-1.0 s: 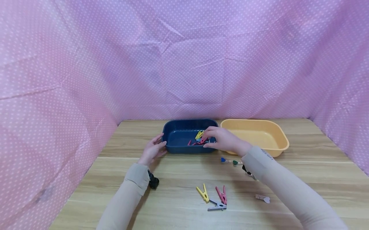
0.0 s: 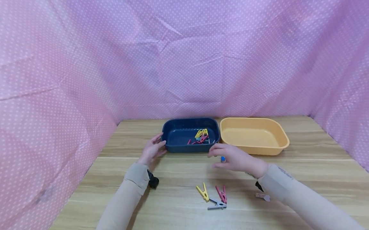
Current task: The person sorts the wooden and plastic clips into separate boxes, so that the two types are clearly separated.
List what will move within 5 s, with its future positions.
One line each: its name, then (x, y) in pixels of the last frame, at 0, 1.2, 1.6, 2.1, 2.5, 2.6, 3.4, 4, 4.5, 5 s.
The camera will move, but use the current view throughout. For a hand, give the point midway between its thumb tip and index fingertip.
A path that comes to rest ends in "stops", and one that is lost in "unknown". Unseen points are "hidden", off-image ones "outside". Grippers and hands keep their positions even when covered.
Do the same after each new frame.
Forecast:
red plastic clip: (222, 195) (222, 195) (222, 195) (222, 195) (222, 195) (222, 195) (224, 197) (224, 196) (224, 188) (225, 181)
right hand: (209, 165) (214, 189) (215, 197) (216, 202) (217, 204) (217, 204) (217, 206) (218, 204) (220, 193) (220, 187)

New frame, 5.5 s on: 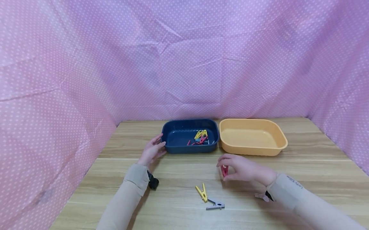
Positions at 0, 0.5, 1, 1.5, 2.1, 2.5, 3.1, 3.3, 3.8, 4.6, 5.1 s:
red plastic clip: (224, 171) (221, 162) (217, 153) (214, 145) (208, 135) (206, 133) (205, 134) (209, 142) stops
right hand: (220, 175) (215, 166) (211, 156) (208, 148) (202, 137) (201, 134) (199, 135) (200, 135) (199, 136) (200, 146) (200, 152)

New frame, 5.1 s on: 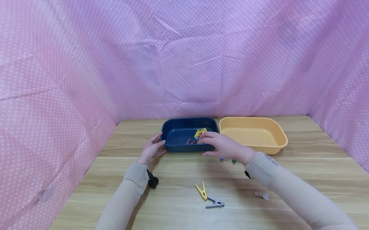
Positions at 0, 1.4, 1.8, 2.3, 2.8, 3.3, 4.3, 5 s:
right hand: (199, 151) (197, 172) (196, 181) (196, 186) (196, 190) (195, 196) (197, 198) (197, 195)

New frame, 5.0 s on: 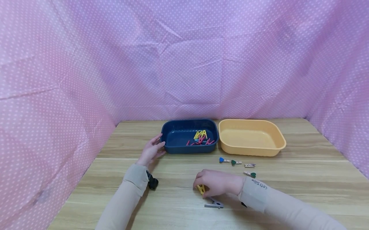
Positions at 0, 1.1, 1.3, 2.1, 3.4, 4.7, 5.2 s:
yellow plastic clip: (201, 189) (199, 172) (200, 168) (201, 149) (203, 134) (206, 139) (206, 139)
right hand: (197, 196) (196, 176) (196, 173) (198, 154) (198, 135) (197, 144) (198, 155)

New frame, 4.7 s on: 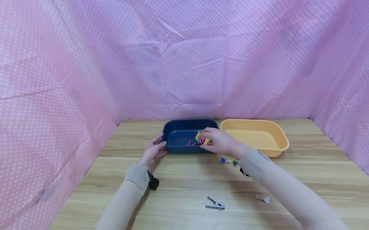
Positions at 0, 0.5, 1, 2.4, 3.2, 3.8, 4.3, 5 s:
gray plastic clip: (216, 204) (216, 204) (216, 204) (216, 204) (216, 204) (215, 203) (213, 200) (212, 179)
right hand: (198, 144) (199, 155) (200, 158) (206, 182) (208, 203) (209, 208) (210, 204) (209, 182)

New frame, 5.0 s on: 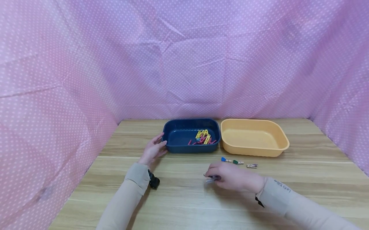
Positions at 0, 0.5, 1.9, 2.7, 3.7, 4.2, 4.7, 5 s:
gray plastic clip: (212, 178) (217, 162) (213, 134) (196, 142) stops
right hand: (209, 182) (211, 164) (207, 136) (196, 133) (244, 119) (281, 127) (285, 141) (285, 140)

